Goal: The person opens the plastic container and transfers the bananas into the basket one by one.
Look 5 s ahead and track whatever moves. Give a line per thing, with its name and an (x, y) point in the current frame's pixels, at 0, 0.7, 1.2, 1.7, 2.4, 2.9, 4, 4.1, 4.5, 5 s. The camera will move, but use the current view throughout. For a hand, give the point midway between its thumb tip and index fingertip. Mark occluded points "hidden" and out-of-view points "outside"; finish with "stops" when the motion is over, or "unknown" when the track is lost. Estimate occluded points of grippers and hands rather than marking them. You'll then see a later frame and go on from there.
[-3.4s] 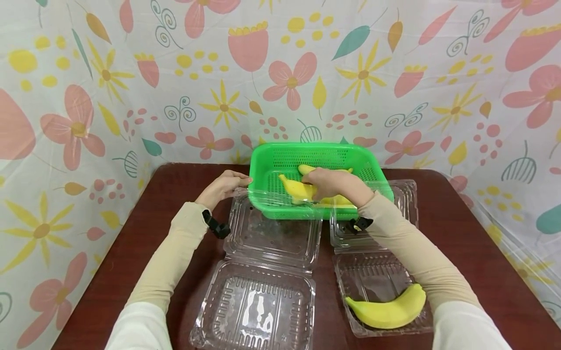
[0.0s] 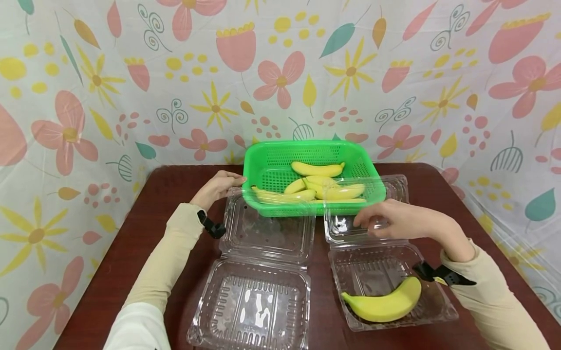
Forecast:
yellow banana: (384, 307) (384, 307) (384, 307) (384, 307) (384, 307) (382, 309) (375, 301) (373, 295) (368, 282) (362, 257)
right hand: (371, 230) (378, 243) (378, 256) (381, 272) (387, 291) (389, 303) (383, 300) (382, 294) (380, 284) (375, 263)

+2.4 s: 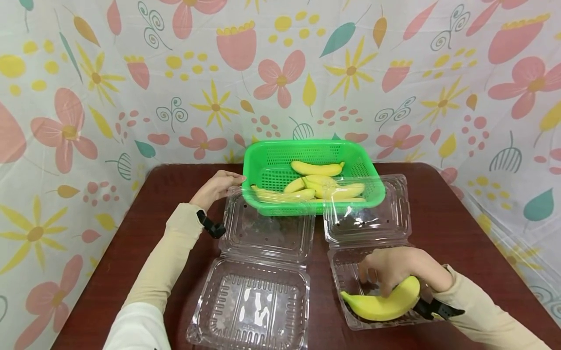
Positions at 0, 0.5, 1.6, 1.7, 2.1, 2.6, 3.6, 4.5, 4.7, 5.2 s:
yellow banana: (383, 307) (381, 308) (374, 301) (371, 294) (367, 281) (361, 257) (351, 218) (344, 201) (342, 198) (334, 189)
right hand: (386, 290) (389, 302) (383, 299) (381, 293) (379, 283) (375, 263) (360, 219) (354, 204) (353, 201) (346, 192)

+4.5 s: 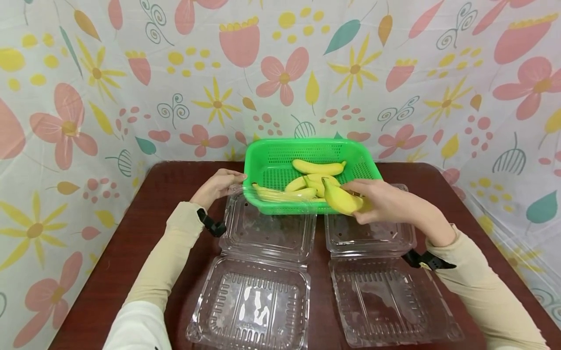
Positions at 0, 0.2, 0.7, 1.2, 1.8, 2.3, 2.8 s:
yellow banana: (346, 201) (345, 199) (337, 189) (329, 173) (318, 166) (315, 179) (316, 185)
right hand: (356, 205) (355, 201) (349, 192) (339, 175) (333, 171) (327, 174) (325, 183)

